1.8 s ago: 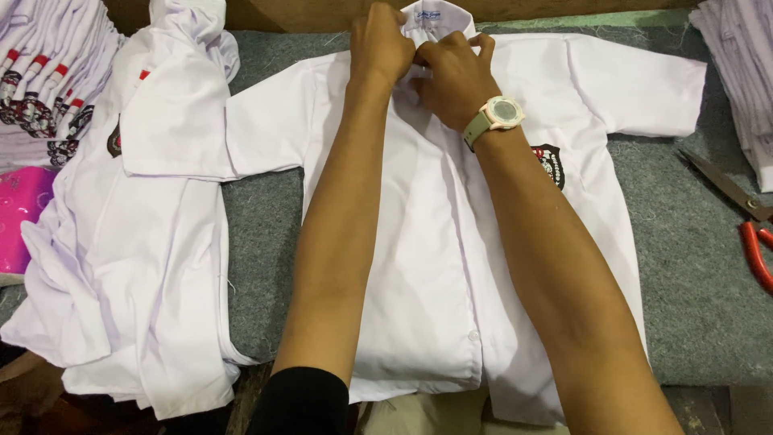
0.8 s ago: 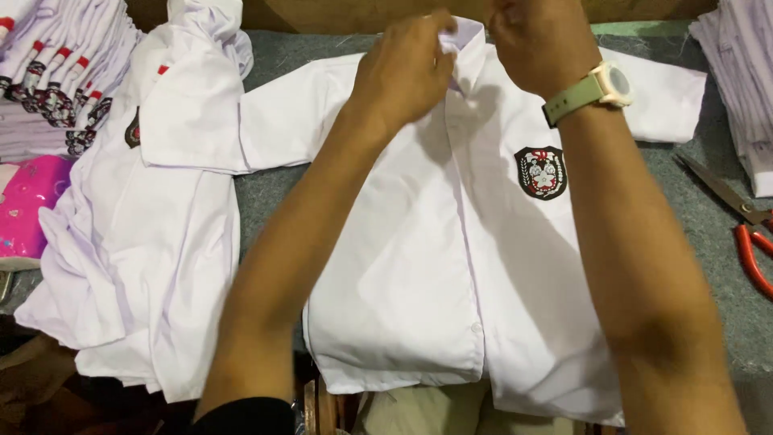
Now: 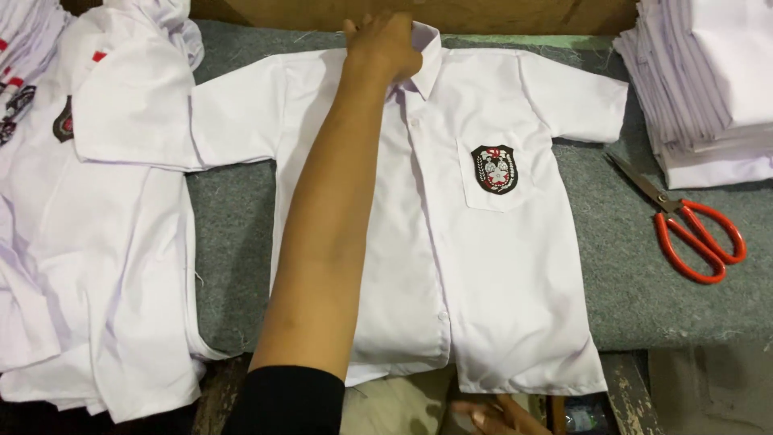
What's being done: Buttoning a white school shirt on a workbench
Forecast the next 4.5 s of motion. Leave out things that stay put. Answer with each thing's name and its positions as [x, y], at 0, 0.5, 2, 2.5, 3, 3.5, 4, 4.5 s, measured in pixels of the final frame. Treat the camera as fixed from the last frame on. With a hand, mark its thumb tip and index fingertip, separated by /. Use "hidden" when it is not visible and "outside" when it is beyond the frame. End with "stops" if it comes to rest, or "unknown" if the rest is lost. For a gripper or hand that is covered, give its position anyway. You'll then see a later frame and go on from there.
left hand: [400, 53]/[410, 36] [432, 66]/[400, 50] unknown
right hand: [479, 409]/[465, 383] [469, 396]/[474, 399] unknown

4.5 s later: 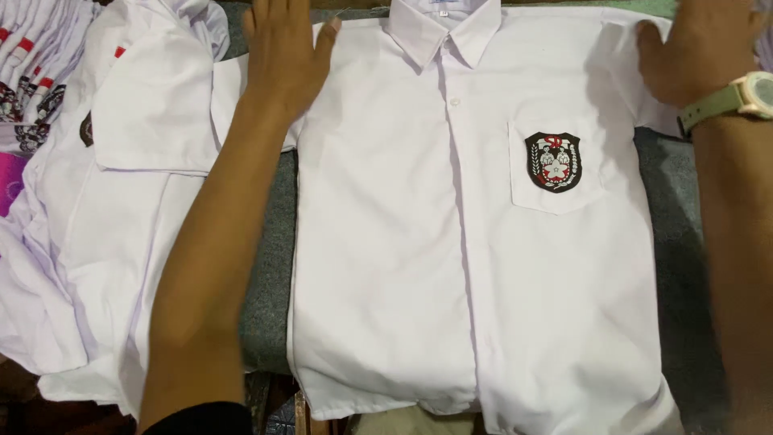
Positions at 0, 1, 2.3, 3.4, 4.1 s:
white short-sleeved school shirt with pocket badge: [471, 208] [472, 234] stops
left hand: [337, 24]/outside [481, 262]/[497, 228] [454, 188]/[464, 164] [460, 176]/[463, 161] [456, 180]/[465, 158]
right hand: [641, 31]/outside [508, 109]/[501, 111] [477, 173]/[486, 175] [485, 164]/[482, 161] [484, 167]/[478, 159]

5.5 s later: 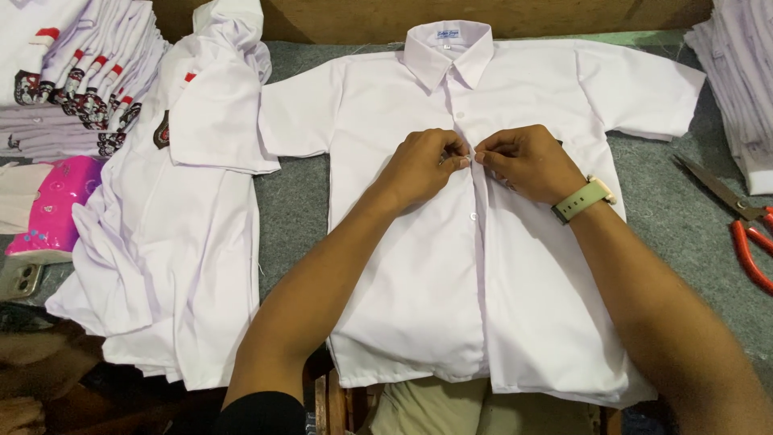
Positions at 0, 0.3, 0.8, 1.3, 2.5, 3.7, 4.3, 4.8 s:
right hand: [483, 162]/[476, 160] [486, 165]/[479, 160] [479, 165]/[477, 155] [476, 166]/[473, 155] [476, 166]/[479, 150] stops

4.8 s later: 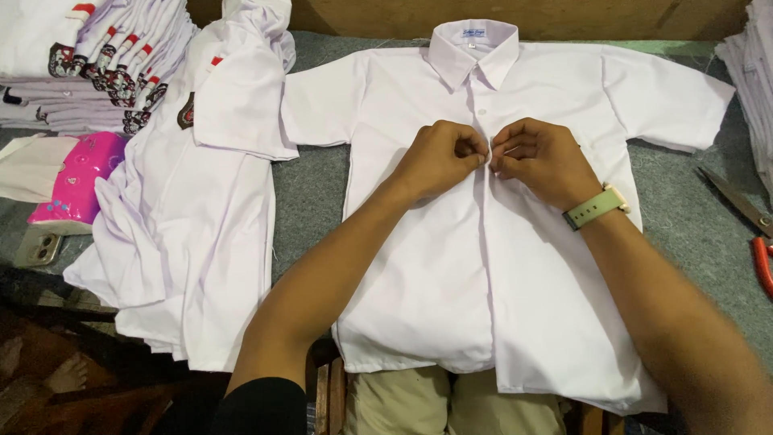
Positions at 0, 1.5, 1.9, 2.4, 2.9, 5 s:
white short-sleeved school shirt with pocket badge: [489, 213] [486, 211] [485, 210] [486, 210] [488, 207] [481, 189]
left hand: [483, 160]/[485, 157] [478, 157]/[478, 133] [469, 163]/[480, 146] [474, 172]/[482, 151] [477, 228]/[499, 217] [506, 342]/[543, 348]
right hand: [493, 165]/[496, 144] [494, 169]/[490, 155] [494, 169]/[488, 163] [493, 170]/[491, 157] [517, 89]/[509, 72] [460, 75]/[475, 80]

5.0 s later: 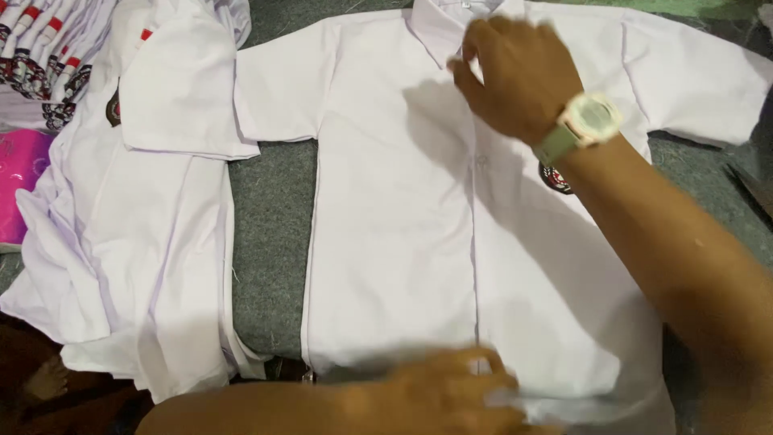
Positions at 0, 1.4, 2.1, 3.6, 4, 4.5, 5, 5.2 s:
white short-sleeved school shirt with pocket badge: [479, 211] [497, 229] stops
left hand: [507, 411]/[552, 421] [485, 249]/[479, 239] [488, 247]/[483, 243] [485, 256]/[485, 239] [484, 251]/[483, 242] [482, 249]/[484, 238] [483, 250]/[485, 239] [483, 252]/[494, 238]
right hand: [455, 58]/[474, 62] [505, 239]/[507, 252] [505, 225]/[506, 239] [497, 241]/[501, 235] [496, 236]/[498, 236] [499, 235]/[500, 232] [507, 229]/[498, 238] [502, 238]/[496, 237]

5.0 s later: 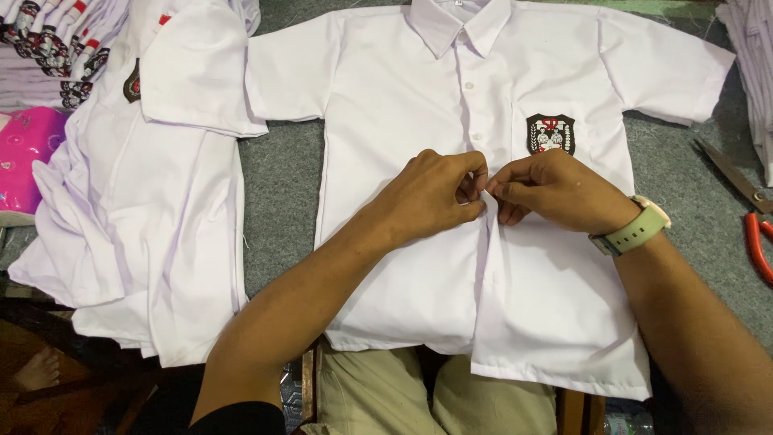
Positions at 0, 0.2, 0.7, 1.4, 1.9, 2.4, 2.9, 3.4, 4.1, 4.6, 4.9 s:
left hand: [477, 207]/[478, 197] [477, 207]/[487, 193] [477, 200]/[480, 195] [472, 202]/[477, 181] [468, 204]/[476, 187] [475, 202]/[479, 186] [470, 205]/[472, 186] [480, 206]/[472, 186] [472, 206]/[469, 173] [469, 205]/[470, 169] [471, 214]/[476, 177]
right hand: [498, 194]/[490, 204] [493, 202]/[488, 203] [486, 205]/[486, 200] [490, 205]/[486, 197] [490, 204]/[484, 199] [490, 203]/[483, 198] [490, 208]/[484, 198] [488, 217]/[482, 199] [489, 214]/[483, 202] [488, 209]/[485, 199] [486, 205]/[483, 195]

